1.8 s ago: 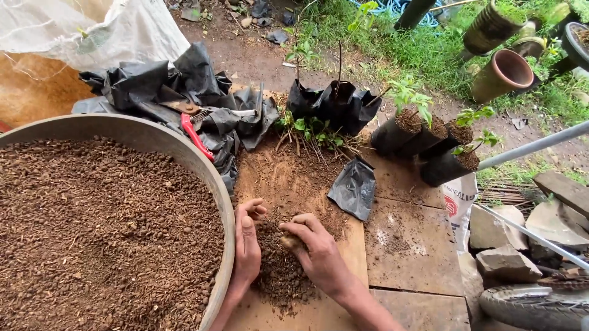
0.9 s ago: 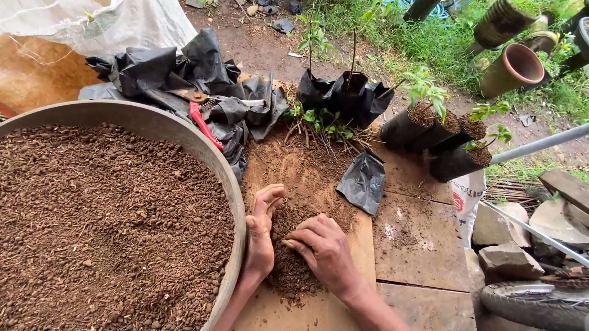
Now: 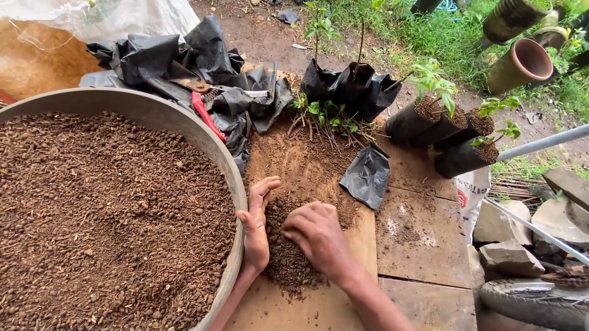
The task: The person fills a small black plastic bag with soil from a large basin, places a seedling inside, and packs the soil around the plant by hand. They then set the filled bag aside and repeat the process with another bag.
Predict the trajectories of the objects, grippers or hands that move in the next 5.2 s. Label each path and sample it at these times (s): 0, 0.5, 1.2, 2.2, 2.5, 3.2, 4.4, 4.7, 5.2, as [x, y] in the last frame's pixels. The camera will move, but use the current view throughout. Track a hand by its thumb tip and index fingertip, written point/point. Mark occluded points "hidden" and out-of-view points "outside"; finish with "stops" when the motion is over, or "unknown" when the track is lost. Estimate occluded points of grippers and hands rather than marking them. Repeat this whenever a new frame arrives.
small pile of soil: [288, 253] [291, 251] [301, 251] [302, 252] [305, 252] [301, 252] [304, 250] [304, 249] [293, 246]
left hand: [241, 216]/[278, 183] [247, 219]/[277, 187] [276, 204]/[287, 194] [300, 217]/[296, 216] [293, 212]/[296, 205] [299, 221]/[289, 224] [294, 211]/[295, 217] [287, 207]/[289, 207] [259, 214]/[286, 183]
right hand: [285, 234]/[282, 225] [288, 230]/[286, 221] [307, 228]/[302, 214] [312, 242]/[311, 224] [312, 234]/[307, 214] [312, 250]/[313, 218] [313, 231]/[312, 218] [314, 219]/[313, 207] [287, 287]/[285, 232]

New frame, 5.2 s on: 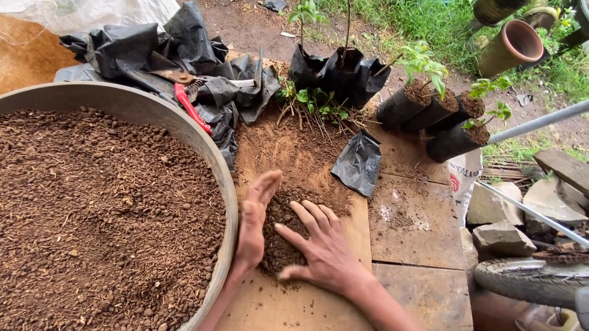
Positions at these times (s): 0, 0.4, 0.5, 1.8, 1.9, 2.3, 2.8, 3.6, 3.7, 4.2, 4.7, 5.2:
small black plastic bag: [358, 164] [358, 164] [358, 164] [358, 164] [358, 164] [358, 164] [358, 164] [353, 180] [335, 194] [319, 196] [319, 184] [298, 183]
small pile of soil: [283, 237] [283, 241] [281, 240] [286, 248] [284, 245] [289, 243] [304, 233] [312, 246] stops
left hand: [246, 206]/[275, 174] [238, 210]/[274, 181] [240, 212]/[276, 183] [250, 223]/[286, 187] [249, 219]/[278, 179] [262, 207]/[279, 180] [274, 209]/[290, 187] [324, 210]/[317, 166] [339, 237]/[311, 168] [302, 204]/[299, 168] [305, 207]/[290, 165] [304, 201]/[292, 169]
right hand: [280, 278]/[277, 223] [294, 218]/[293, 204] [293, 216]/[290, 203] [273, 226]/[276, 210] [280, 220]/[280, 207] [282, 226]/[279, 214] [321, 206]/[313, 196] [364, 199]/[356, 191] [352, 207]/[349, 195] [341, 197]/[339, 182] [336, 199]/[347, 184] [300, 197]/[289, 194]

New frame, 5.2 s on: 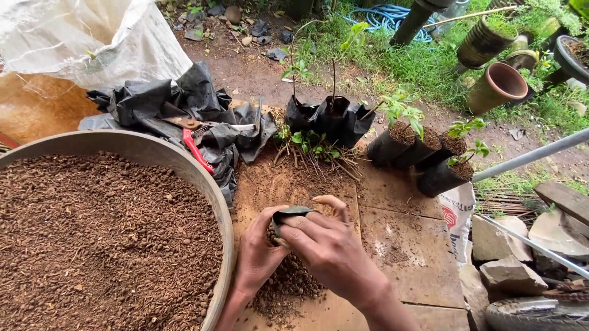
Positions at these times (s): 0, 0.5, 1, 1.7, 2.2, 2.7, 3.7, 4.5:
small black plastic bag: [289, 219] [267, 205] [261, 206] [272, 207] [275, 212] [285, 209] [269, 203] [285, 204]
small pile of soil: [287, 280] [287, 280] [317, 276] [311, 261] [297, 264] [287, 264] [287, 264] [287, 274]
left hand: [297, 237]/[285, 206] [284, 218]/[253, 193] [278, 217]/[251, 200] [280, 222]/[255, 207] [275, 229]/[260, 202] [290, 228]/[268, 201] [280, 216]/[256, 199] [292, 229]/[264, 192]
right hand: [288, 233]/[279, 230] [309, 231]/[298, 217] [283, 263]/[282, 237] [287, 262]/[293, 253] [304, 239]/[304, 249] [350, 168]/[346, 181] [286, 251]/[287, 251] [294, 245]/[302, 258]

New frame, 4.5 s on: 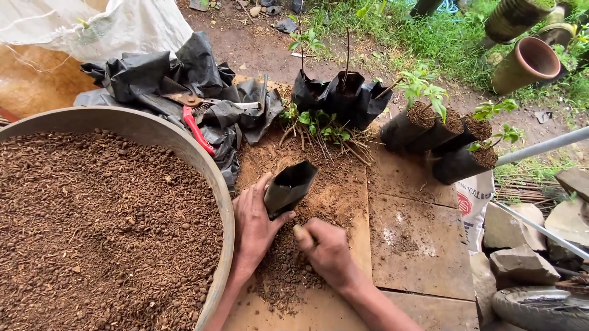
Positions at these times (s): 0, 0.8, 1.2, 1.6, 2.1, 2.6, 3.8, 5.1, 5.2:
small black plastic bag: [289, 188] [283, 192] [271, 190] [272, 225] [268, 222] [263, 213] [266, 251] [288, 189] [288, 189]
small pile of soil: [287, 265] [297, 258] [297, 258] [303, 274] [317, 241] [319, 241] [324, 245] [309, 258] [309, 258]
left hand: [295, 214]/[266, 175] [292, 217]/[265, 169] [285, 206]/[255, 170] [291, 221]/[268, 187] [286, 215]/[262, 186] [289, 214]/[253, 183] [270, 225]/[247, 213] [309, 213]/[265, 160] [309, 213]/[267, 161]
right hand: [296, 233]/[304, 246] [319, 147]/[288, 160] [325, 184]/[316, 182] [269, 240]/[264, 217] [262, 299]/[255, 256] [261, 304]/[259, 260] [273, 231]/[254, 222] [351, 172]/[340, 183] [358, 154]/[350, 166]

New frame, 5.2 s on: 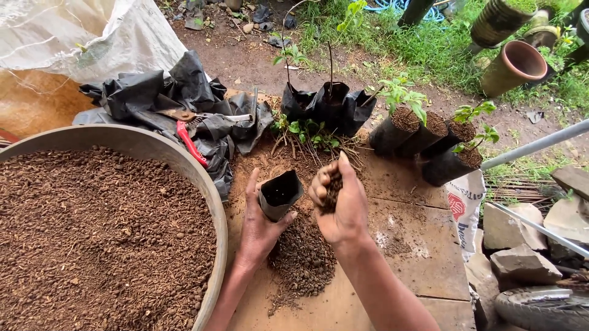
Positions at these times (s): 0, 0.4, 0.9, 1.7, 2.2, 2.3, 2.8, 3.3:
left hand: [301, 219]/[258, 169] [298, 219]/[258, 168] [296, 217]/[255, 171] [297, 221]/[256, 173] [295, 217]/[258, 172] [294, 216]/[258, 173] [296, 216]/[246, 172] [295, 216]/[255, 173]
right hand: [343, 159]/[336, 171] [302, 141]/[289, 157] [310, 187]/[314, 150] [282, 221]/[288, 170] [294, 227]/[298, 177] [306, 224]/[306, 192] [286, 266]/[292, 230] [319, 216]/[309, 227]

